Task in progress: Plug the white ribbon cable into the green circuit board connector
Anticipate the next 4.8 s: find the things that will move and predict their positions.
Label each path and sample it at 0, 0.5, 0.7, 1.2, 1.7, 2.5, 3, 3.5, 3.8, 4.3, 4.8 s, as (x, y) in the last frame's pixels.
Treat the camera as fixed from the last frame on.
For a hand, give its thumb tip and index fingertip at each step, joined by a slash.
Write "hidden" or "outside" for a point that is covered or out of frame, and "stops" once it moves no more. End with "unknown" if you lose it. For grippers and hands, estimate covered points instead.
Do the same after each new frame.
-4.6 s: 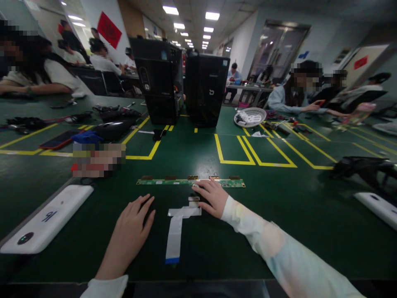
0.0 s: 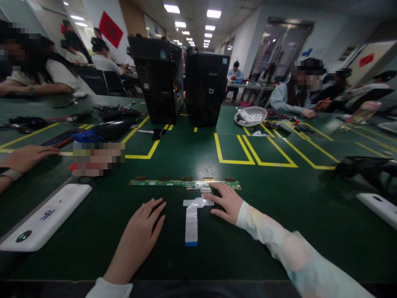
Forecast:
long green circuit board: (185, 184) (187, 181) (188, 177) (189, 171) (190, 168) (190, 169) (190, 175) (189, 184) (186, 185) (189, 187) (266, 205)
white ribbon cable: (193, 214) (193, 214) (193, 214) (194, 215) (195, 215) (194, 214) (193, 216) (192, 214) (192, 214) (196, 216) (272, 232)
left hand: (165, 217)/(167, 203) (211, 221)/(213, 203) (211, 220)/(213, 201) (213, 225)/(214, 199) (211, 229)/(213, 198) (210, 217)/(213, 199) (203, 197)/(205, 200) (180, 203)/(182, 197) (147, 220)/(147, 207) (150, 212)/(148, 200) (150, 213)/(148, 200)
right hand: (211, 212)/(204, 196) (219, 197)/(213, 185) (218, 199)/(212, 187) (220, 203)/(212, 189) (220, 204)/(212, 187) (221, 204)/(212, 187) (219, 202)/(212, 188) (220, 199)/(214, 187) (222, 196)/(211, 192) (212, 214)/(205, 199) (291, 237)/(278, 219)

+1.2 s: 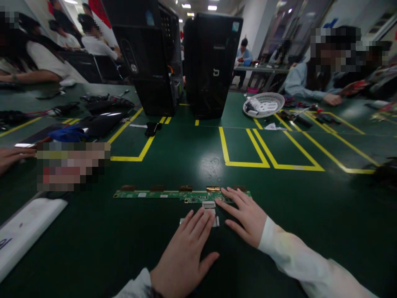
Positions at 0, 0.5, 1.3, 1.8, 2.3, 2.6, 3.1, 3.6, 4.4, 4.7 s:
long green circuit board: (182, 195) (185, 187) (185, 188) (183, 204) (180, 224) (173, 238) (179, 235) (314, 272) hidden hidden
white ribbon cable: (194, 235) (194, 235) (194, 236) (191, 244) (190, 240) (190, 240) (196, 241) (295, 265) hidden hidden
left hand: (217, 254)/(218, 217) (215, 259)/(218, 216) (214, 245)/(217, 217) (204, 219)/(207, 221) (173, 229)/(177, 215) (132, 247)/(136, 226) (137, 235)/(136, 216) stops
right hand: (226, 220)/(216, 200) (227, 221)/(216, 199) (227, 221)/(216, 199) (225, 218)/(216, 199) (227, 214)/(219, 197) (229, 212)/(215, 205) (216, 237)/(207, 214) (321, 270)/(301, 241) unknown

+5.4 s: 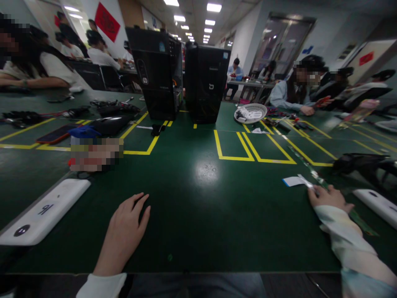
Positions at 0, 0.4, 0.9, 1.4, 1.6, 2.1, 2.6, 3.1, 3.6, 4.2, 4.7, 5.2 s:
long green circuit board: (323, 183) (323, 184) (323, 184) (323, 184) (323, 184) (323, 184) (325, 182) (318, 187) (290, 184) (229, 178) (190, 179) (189, 179)
white ribbon cable: (298, 180) (287, 180) (223, 189) (168, 219) stops
right hand: (308, 185)/(311, 187) (296, 185)/(297, 182) (235, 187)/(229, 181) (182, 214)/(178, 203) (183, 215)/(178, 202) (214, 188)/(210, 172) (301, 173)/(313, 173) (294, 177)/(302, 176) (285, 192)/(284, 182) (232, 192)/(228, 180) (195, 201)/(192, 184) (214, 193)/(207, 181)

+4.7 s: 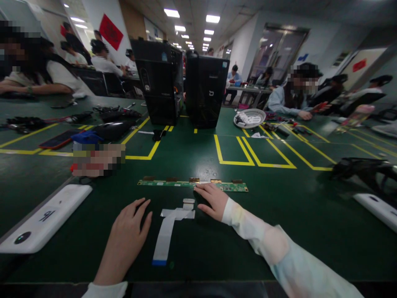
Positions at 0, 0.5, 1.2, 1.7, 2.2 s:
white ribbon cable: (168, 227) (168, 227) (167, 228) (193, 218) (195, 218)
left hand: (150, 213)/(148, 201) (151, 213)/(148, 201) (182, 223)/(190, 207) (213, 223)/(215, 206) (219, 219)/(215, 201)
right hand: (197, 207)/(194, 189) (216, 198)/(209, 186) (221, 200)/(215, 190) stops

